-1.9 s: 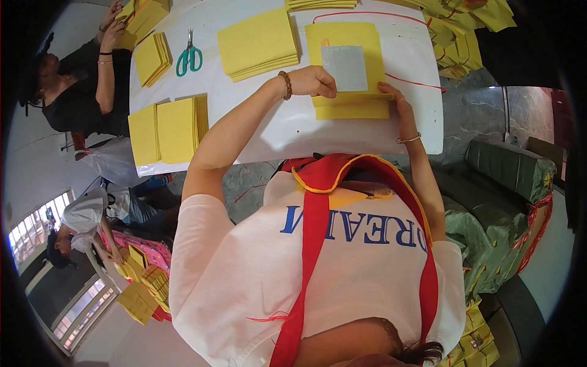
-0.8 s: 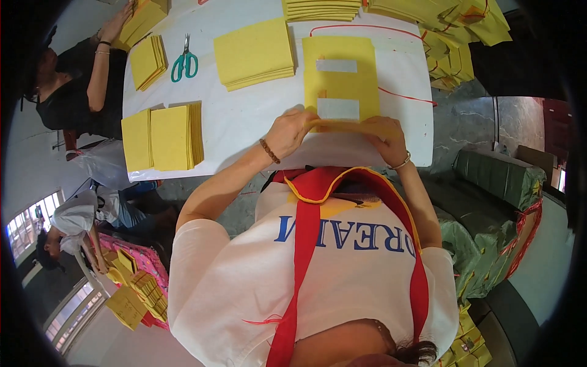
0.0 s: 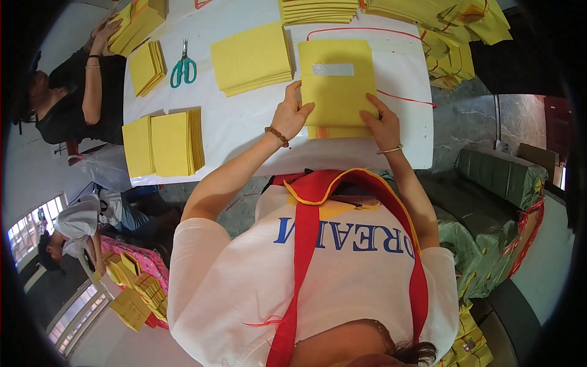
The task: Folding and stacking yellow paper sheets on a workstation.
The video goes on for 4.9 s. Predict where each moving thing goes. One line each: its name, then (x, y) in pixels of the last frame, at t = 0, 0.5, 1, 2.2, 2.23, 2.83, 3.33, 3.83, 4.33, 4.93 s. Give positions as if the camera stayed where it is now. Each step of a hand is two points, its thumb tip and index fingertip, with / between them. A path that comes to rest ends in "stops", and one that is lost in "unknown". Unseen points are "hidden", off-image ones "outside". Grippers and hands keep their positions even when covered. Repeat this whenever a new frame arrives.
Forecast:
yellow paper sheet with silver foil square: (338, 101) (339, 98) (339, 98) (257, 59) (257, 59) (252, 54) stops
yellow paper sheet with silver foil square: hidden hidden hidden (338, 87) (338, 87) (338, 87) (339, 83) (336, 83) (337, 82) (342, 117)
left hand: (310, 105)/(300, 89) (354, 121)/(360, 97) (345, 129)/(353, 103) (266, 86)/(265, 65) (268, 87)/(264, 66) (274, 73)/(274, 64) (323, 129)/(325, 117) (322, 113)/(320, 115) (321, 113)/(320, 111) (308, 136)/(319, 130)
right hand: (362, 113)/(367, 95) (360, 112)/(366, 94) (346, 136)/(359, 111) (386, 118)/(379, 109) (384, 118)/(378, 110) (367, 114)/(366, 107) (383, 102)/(367, 102) (387, 99)/(367, 101) (368, 112)/(368, 102) (370, 142)/(364, 126)

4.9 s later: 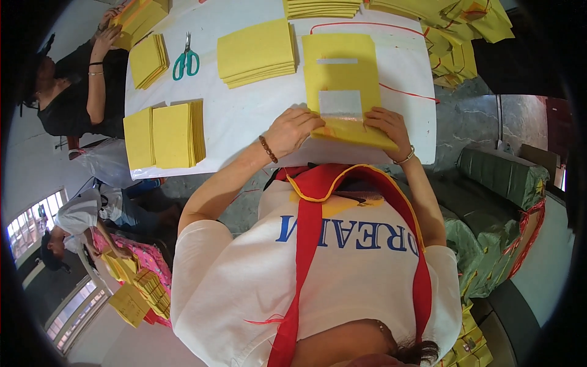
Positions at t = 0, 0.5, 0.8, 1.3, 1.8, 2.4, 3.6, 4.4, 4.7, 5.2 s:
yellow paper sheet with silver foil square: (345, 110) (342, 90) (341, 90) (340, 88) (339, 88) (341, 86) (258, 51) (252, 46) stops
left hand: (311, 129)/(322, 123) (311, 94)/(307, 101) (313, 91)/(311, 95) (314, 103)/(310, 91) (348, 108)/(350, 86) (338, 103)/(348, 86) (272, 78)/(262, 52) (326, 127)/(330, 111) (325, 111)/(325, 110) (323, 108)/(322, 107)
right hand: (373, 136)/(367, 119) (368, 101)/(376, 82) (365, 99)/(372, 82) (363, 97)/(369, 80) (354, 105)/(365, 82) (403, 97)/(396, 80) (361, 96)/(360, 84) (375, 100)/(369, 96) (389, 93)/(371, 95) (385, 96)/(372, 93)

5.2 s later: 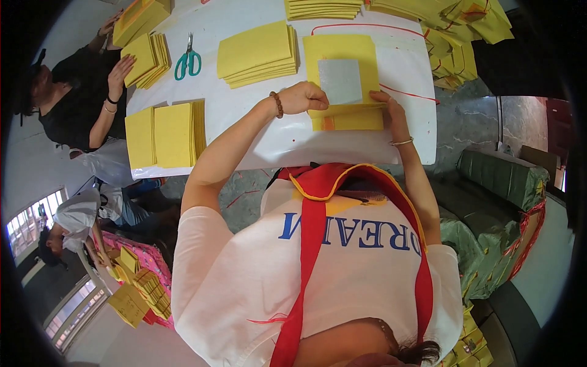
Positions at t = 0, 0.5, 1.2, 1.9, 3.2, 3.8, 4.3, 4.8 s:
yellow paper sheet with silver foil square: (342, 75) (341, 72) (351, 98) (342, 92) (343, 85) (257, 49) (260, 52) (252, 46)
left hand: (323, 109)/(323, 108) (316, 107)/(324, 90) (315, 103)/(312, 103) (308, 93)/(304, 93) (344, 104)/(352, 87) (251, 66)/(265, 49) (269, 82)/(268, 53) (320, 110)/(323, 86)
right hand: (386, 96)/(373, 94) (372, 105)/(372, 94) (366, 116)/(367, 101) (364, 102)/(374, 84) (395, 101)/(387, 87) (389, 105)/(382, 94) (380, 108)/(377, 100) (374, 110)/(373, 101)

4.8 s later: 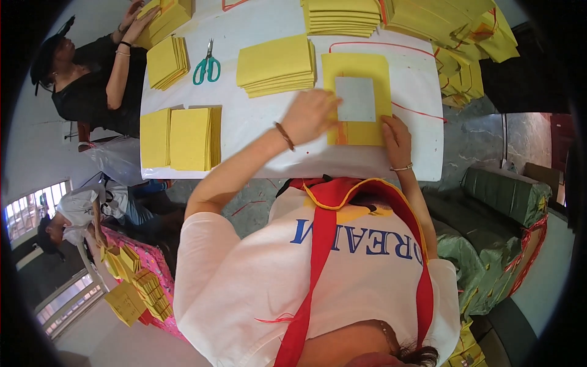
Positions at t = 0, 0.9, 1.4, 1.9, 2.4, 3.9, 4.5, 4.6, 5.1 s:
yellow paper sheet with silver foil square: (357, 98) (356, 94) (355, 93) (360, 112) (360, 108) (357, 107) (320, 55) (275, 43) (268, 56)
left hand: (335, 125)/(340, 101) (341, 121)/(338, 122) (340, 118)/(340, 118) (324, 121)/(337, 112) (330, 111)/(324, 116) (361, 129)/(366, 106) (305, 73)/(324, 49) (270, 63)/(284, 40) (262, 71)/(277, 52)
right hand: (385, 126)/(384, 118) (402, 117)/(384, 116) (383, 127)/(383, 116) (387, 132)/(392, 116) (378, 122)/(383, 108) (359, 144)/(371, 117) (403, 121)/(400, 105) (404, 122)/(401, 106) (397, 121)/(394, 109)

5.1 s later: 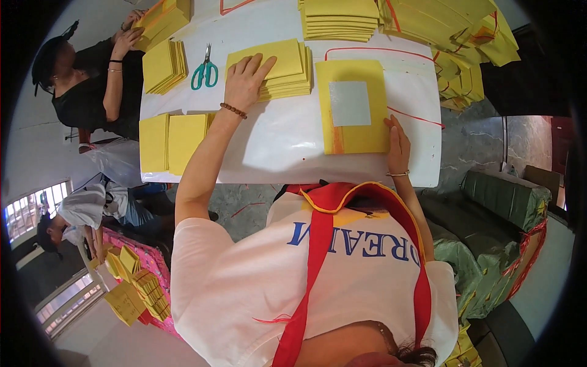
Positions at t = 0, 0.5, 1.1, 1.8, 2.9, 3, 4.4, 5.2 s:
left hand: (259, 77)/(274, 58) (280, 96)/(278, 68) (283, 92)/(284, 62) (339, 126)/(336, 124) (343, 140)/(352, 130) (343, 142)/(355, 130) (324, 122)/(337, 104) (329, 120)/(324, 120)
right hand: (395, 127)/(392, 115) (393, 125)/(388, 117) (380, 136)/(381, 124) (393, 125)/(382, 121) (378, 131)/(382, 116) (378, 129)/(382, 117) (381, 130)/(384, 118) (372, 128)/(378, 113)

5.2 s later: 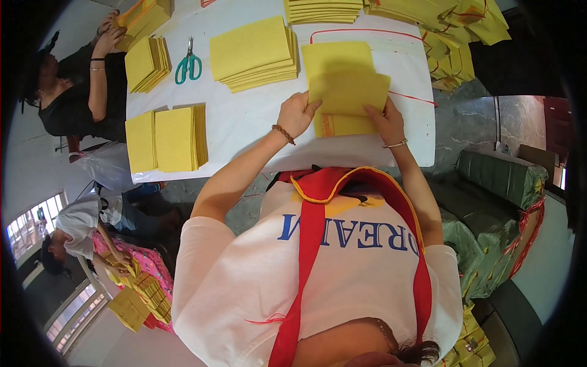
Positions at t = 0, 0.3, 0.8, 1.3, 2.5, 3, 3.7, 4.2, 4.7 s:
yellow paper sheet with silver foil square: (349, 94) (345, 89) (341, 89) (340, 89) (253, 28) (254, 51) (251, 44) (250, 42) (246, 40)
left hand: (318, 103)/(313, 103) (317, 93)/(308, 101) (314, 95)/(306, 94) (349, 104)/(352, 79) (249, 52)/(261, 18) (263, 70)/(261, 47) (261, 69)/(260, 44) (238, 66)/(275, 50) (262, 77)/(272, 51)
right hand: (364, 109)/(369, 93) (363, 98)/(375, 80) (360, 97)/(369, 81) (360, 96)/(368, 81) (366, 77)/(362, 64) (301, 49)/(293, 52) (313, 65)/(298, 66) (311, 57)/(294, 61) (315, 47)/(291, 50)

